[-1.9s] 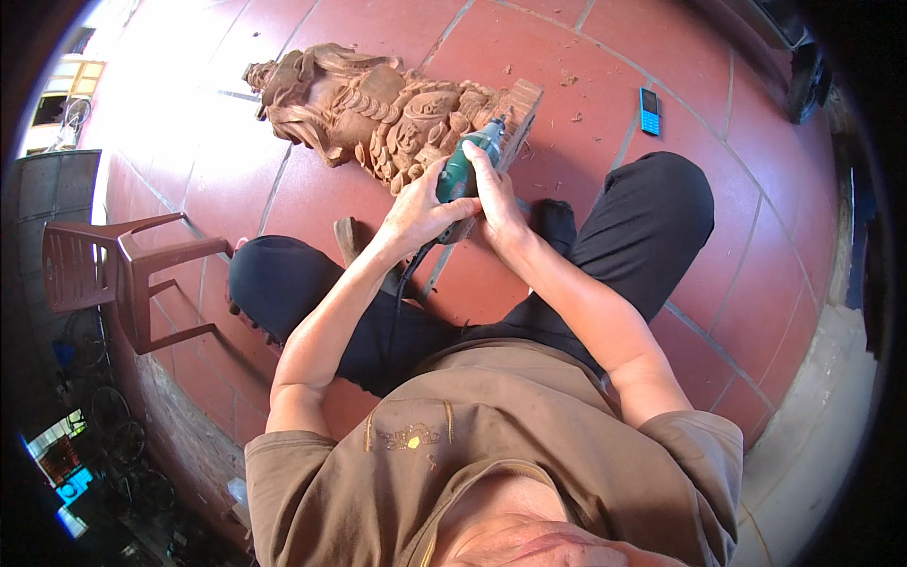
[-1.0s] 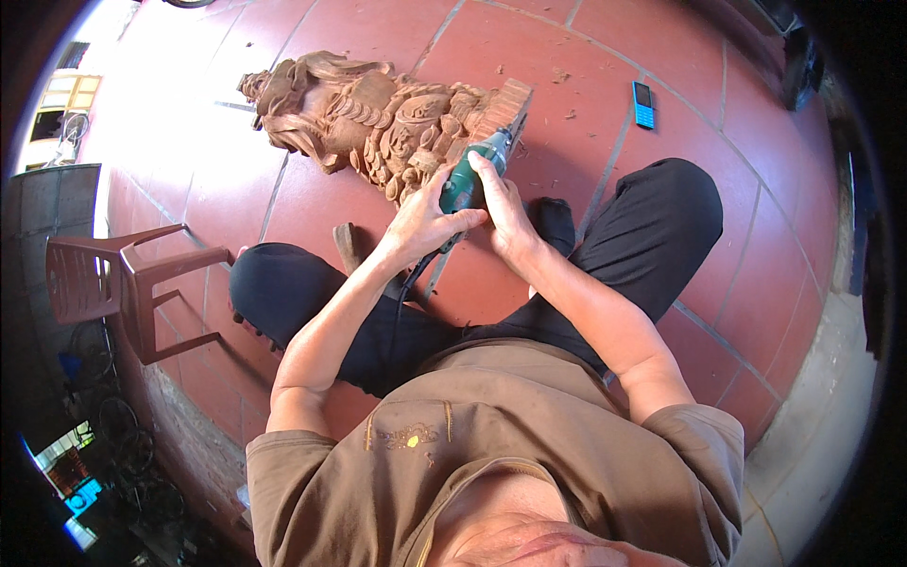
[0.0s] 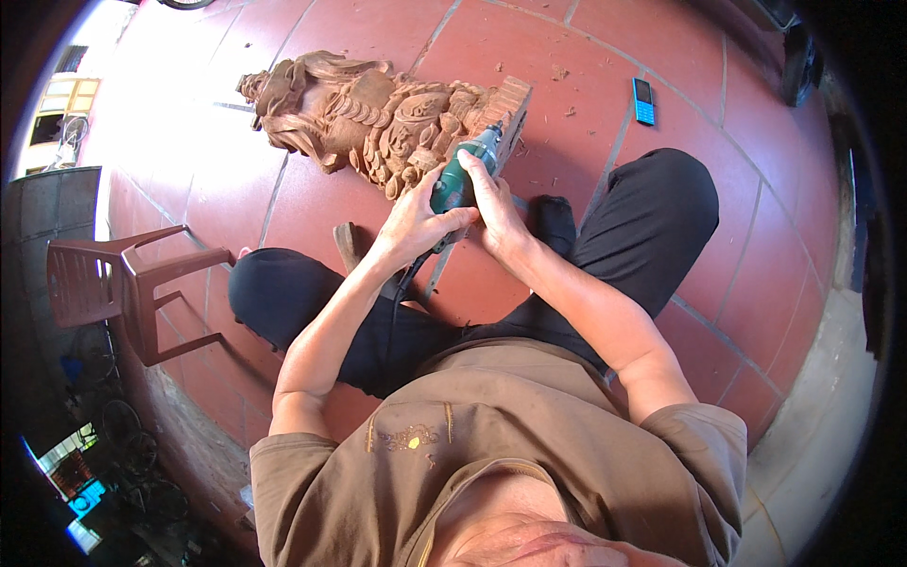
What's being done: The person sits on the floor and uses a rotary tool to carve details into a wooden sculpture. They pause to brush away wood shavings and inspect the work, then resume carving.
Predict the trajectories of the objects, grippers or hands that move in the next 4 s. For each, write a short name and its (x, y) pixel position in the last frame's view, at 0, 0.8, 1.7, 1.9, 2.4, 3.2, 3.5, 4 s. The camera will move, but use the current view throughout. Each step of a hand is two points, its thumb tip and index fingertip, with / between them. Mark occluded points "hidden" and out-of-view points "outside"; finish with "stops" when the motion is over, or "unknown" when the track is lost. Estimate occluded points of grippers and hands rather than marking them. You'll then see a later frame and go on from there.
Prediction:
left hand: (476, 214)/(453, 160) (483, 216)/(461, 164) (469, 199)/(448, 165) (460, 200)/(442, 164) (477, 202)/(457, 167) (481, 204)/(463, 172) (480, 204)/(462, 169) (467, 197)/(451, 165)
right hand: (467, 154)/(458, 165) (477, 153)/(463, 165) (454, 143)/(451, 154) (450, 142)/(446, 152) (473, 145)/(465, 154) (480, 148)/(469, 159) (475, 147)/(465, 156) (462, 142)/(457, 151)

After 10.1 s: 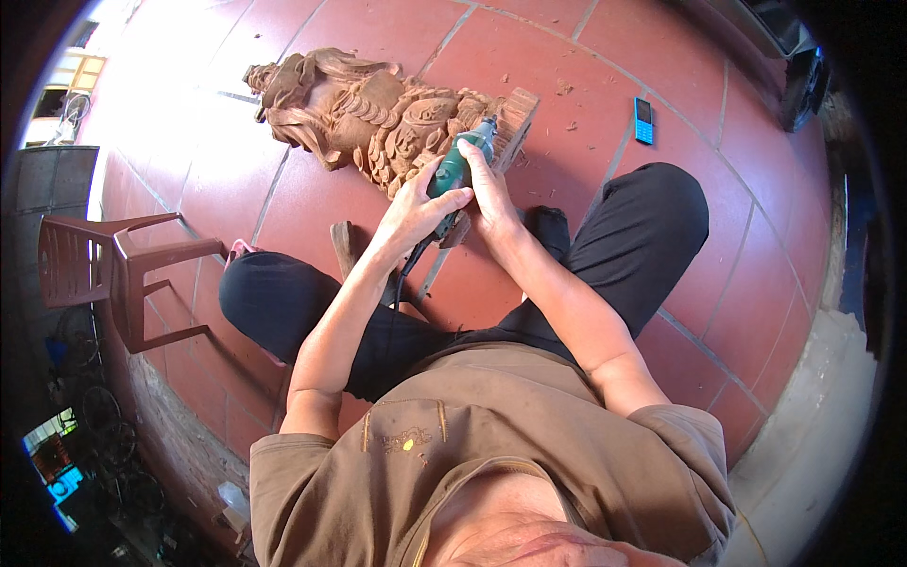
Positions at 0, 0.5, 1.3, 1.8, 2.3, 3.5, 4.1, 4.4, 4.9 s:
right hand: (467, 143)/(457, 152) (478, 150)/(469, 159) (479, 148)/(468, 157) (472, 143)/(460, 152) (475, 147)/(465, 154) (484, 151)/(470, 160) (469, 141)/(459, 150) (480, 147)/(469, 156) (469, 140)/(459, 148)

